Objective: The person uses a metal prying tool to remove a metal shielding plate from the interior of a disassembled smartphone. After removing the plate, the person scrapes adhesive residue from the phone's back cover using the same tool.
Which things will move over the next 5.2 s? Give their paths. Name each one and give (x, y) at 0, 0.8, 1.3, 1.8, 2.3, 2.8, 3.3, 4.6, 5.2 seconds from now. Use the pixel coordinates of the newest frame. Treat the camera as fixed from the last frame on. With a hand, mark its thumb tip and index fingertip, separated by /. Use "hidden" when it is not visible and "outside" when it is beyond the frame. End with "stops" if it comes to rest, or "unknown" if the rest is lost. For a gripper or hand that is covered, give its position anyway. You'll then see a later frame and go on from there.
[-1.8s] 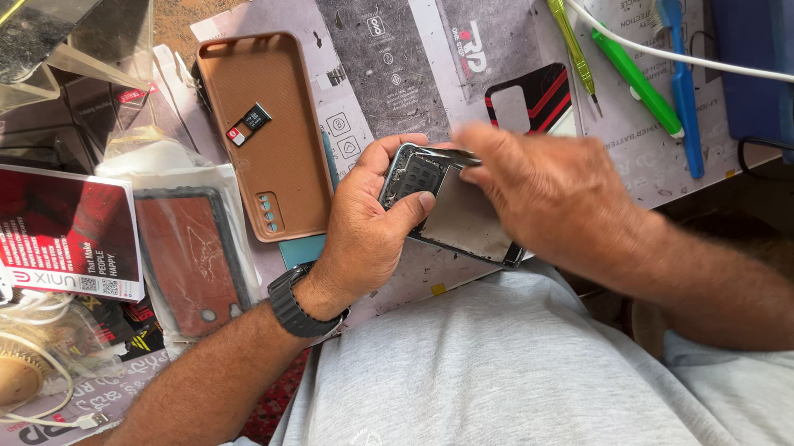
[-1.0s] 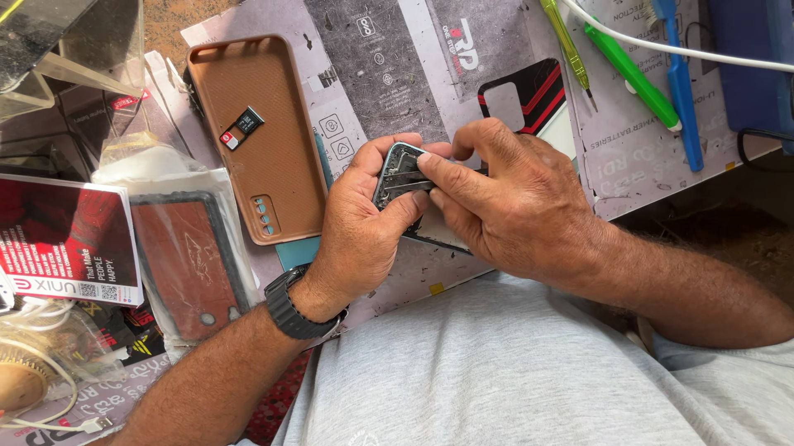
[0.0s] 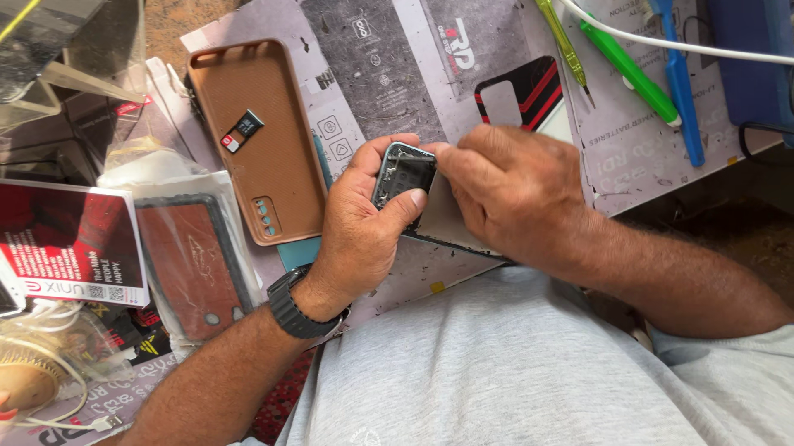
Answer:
metal tweezers: (431, 156) (436, 156) (431, 165) (434, 163) (436, 166) (440, 156) (441, 160) (435, 156) (425, 122)
right hand: (446, 170)/(440, 159) (449, 158)/(445, 154) (442, 165)/(450, 168) (443, 165)/(457, 171) (446, 168)/(452, 169) (449, 158)/(447, 156) (446, 156)/(456, 161) (391, 162)/(399, 144) (401, 121)/(413, 123)

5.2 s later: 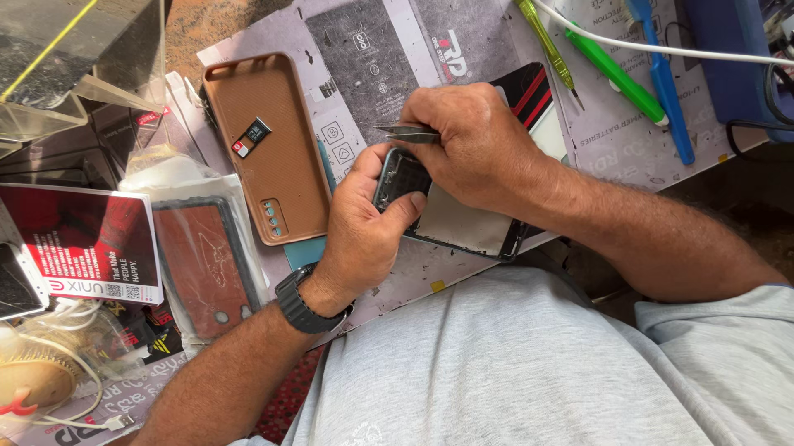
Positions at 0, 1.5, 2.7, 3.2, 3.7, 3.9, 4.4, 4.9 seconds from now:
disassembled blue smartphone: (448, 209) (412, 184) (422, 178) stops
metal tweezers: (424, 134) (398, 248) (407, 231) (405, 238) (411, 227) (409, 210) (408, 205) (413, 197)
left hand: (421, 199)/(416, 158) (373, 161)/(445, 159) (379, 164)/(440, 168) (380, 162)/(439, 169) (380, 162)/(436, 173) (377, 161)/(435, 170) (377, 163)/(434, 175) (375, 162)/(430, 175)
right hand: (402, 134)/(413, 135) (412, 257)/(409, 234) (412, 224)/(418, 214) (422, 235)/(421, 226) (415, 225)/(422, 215) (423, 221)/(432, 218) (415, 215)/(424, 218) (421, 209)/(438, 211)

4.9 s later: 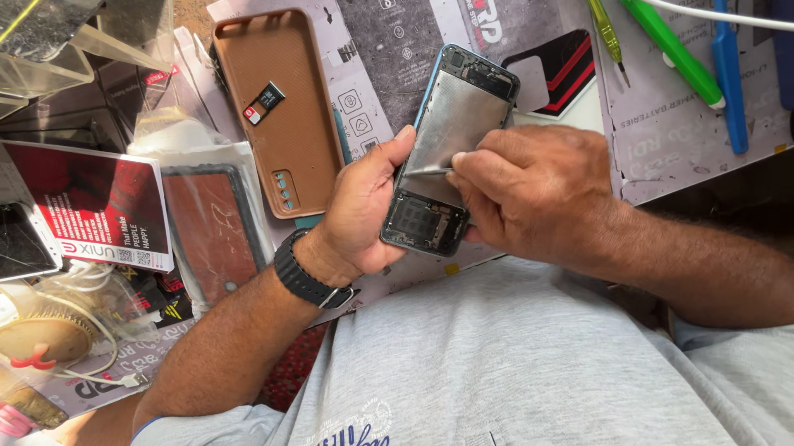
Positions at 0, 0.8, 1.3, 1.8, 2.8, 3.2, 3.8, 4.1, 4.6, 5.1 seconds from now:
metal tweezers: (444, 171) (449, 163) (450, 171) (446, 177) (453, 151) (447, 162) (454, 152) (476, 95) (472, 108) (456, 153)
left hand: (403, 130)/(464, 148) (401, 134)/(469, 154) (405, 135)/(465, 148) (407, 132)/(464, 147) (402, 130)/(470, 156) (405, 128)/(466, 141) (394, 118)/(467, 133) (406, 124)/(479, 139) (403, 124)/(478, 134) (403, 124)/(474, 139)
right hand: (452, 184)/(470, 187) (465, 166)/(479, 166) (455, 167)/(470, 165) (455, 186)/(468, 184) (460, 172)/(478, 179) (446, 170)/(466, 171) (463, 148)/(485, 163) (481, 129)/(498, 137) (481, 126)/(497, 133) (475, 134)/(496, 144)

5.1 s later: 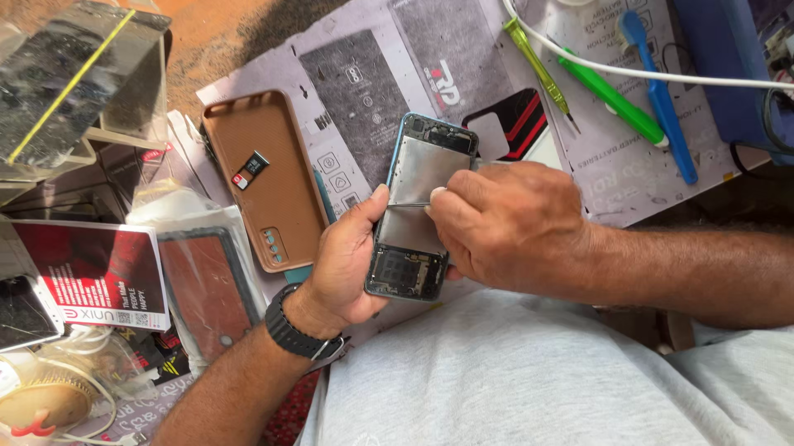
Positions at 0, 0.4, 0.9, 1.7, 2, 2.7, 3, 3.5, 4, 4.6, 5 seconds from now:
disassembled blue smartphone: (422, 207) (417, 202) (415, 207) (411, 214) (416, 207) (408, 202) (408, 206) (412, 207) (403, 207) (397, 198) (391, 193)
metal tweezers: (423, 204) (434, 172) (429, 172) (435, 149) (416, 208) (418, 177) (421, 179) (407, 229) (401, 225) (387, 271) (388, 276)
left hand: (376, 181)/(442, 189) (377, 182)/(441, 189) (373, 182)/(441, 190) (372, 189)/(441, 197) (368, 186)/(435, 196) (365, 182)/(432, 192) (364, 183)/(433, 190) (359, 179)/(426, 184) (340, 179)/(416, 186) (329, 169)/(400, 176) (314, 168)/(399, 169)
right hand: (438, 187)/(457, 194) (440, 175)/(463, 185) (443, 161)/(468, 173) (439, 147)/(459, 154) (435, 203)/(448, 205) (412, 195)/(426, 190) (419, 183)/(442, 193) (431, 223)/(442, 226) (410, 236)/(425, 237) (402, 262)/(417, 261) (401, 272)/(411, 265)

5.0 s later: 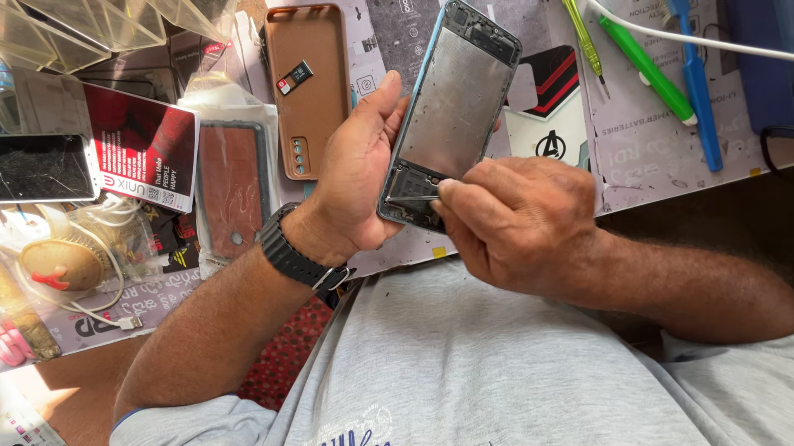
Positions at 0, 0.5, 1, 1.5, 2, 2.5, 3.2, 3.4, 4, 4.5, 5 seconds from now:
disassembled blue smartphone: (450, 118) (453, 123) (446, 120) (445, 114) (448, 114) (450, 109) (445, 124) (436, 122) (462, 134) (442, 167) (447, 173)
metal tweezers: (431, 197) (433, 191) (437, 165) (431, 176) (437, 169) (442, 159) (574, 76) (609, 75) (500, 193) (469, 134) (536, 94)
left hand: (383, 76)/(463, 96) (390, 78)/(459, 97) (390, 76)/(457, 95) (389, 75)/(453, 89) (396, 77)/(459, 89) (396, 75)/(462, 86) (391, 86)/(475, 95) (383, 84)/(470, 94) (346, 78)/(491, 114) (348, 120)/(465, 147) (432, 199)/(470, 134)
right hand: (444, 196)/(456, 190) (452, 185)/(468, 188) (444, 168)/(463, 171) (441, 172)/(456, 172) (437, 155)/(460, 166) (455, 168)/(471, 176) (559, 76)/(576, 81) (600, 92)/(618, 90) (504, 208)/(512, 170) (475, 123)/(481, 104) (499, 127)/(488, 103)

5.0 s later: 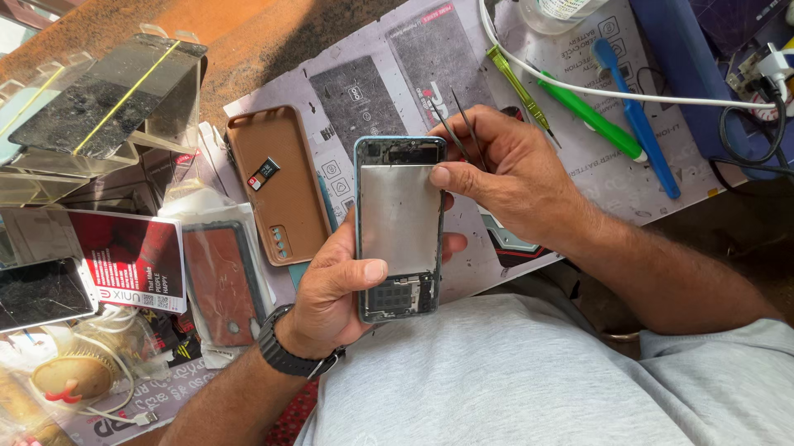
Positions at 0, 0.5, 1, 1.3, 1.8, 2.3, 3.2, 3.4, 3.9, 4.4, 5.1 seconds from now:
disassembled blue smartphone: (399, 228) (398, 274) (390, 270) (402, 290) (409, 293) stops
metal tweezers: (473, 145) (453, 191) (400, 265) (393, 251) (404, 228) (403, 229) (401, 235) (406, 236) (406, 240) (402, 226) (402, 229)
left hand: (379, 262)/(418, 188) (393, 279)/(406, 171) (285, 208)/(394, 184) (304, 207)/(420, 206) (321, 214)/(432, 204) (329, 217)/(434, 205) (327, 217)/(427, 208) (330, 215)/(430, 205) (330, 215)/(427, 200) (335, 218)/(429, 203) (337, 215)/(429, 202)
right hand: (442, 179)/(432, 156) (447, 210)/(439, 183) (420, 262)/(405, 246) (429, 254)/(411, 239) (413, 236)/(415, 224) (409, 231)/(416, 223) (408, 240)/(417, 236) (406, 237)/(417, 234) (408, 239)/(424, 239) (409, 232)/(429, 239) (403, 234)/(423, 238)

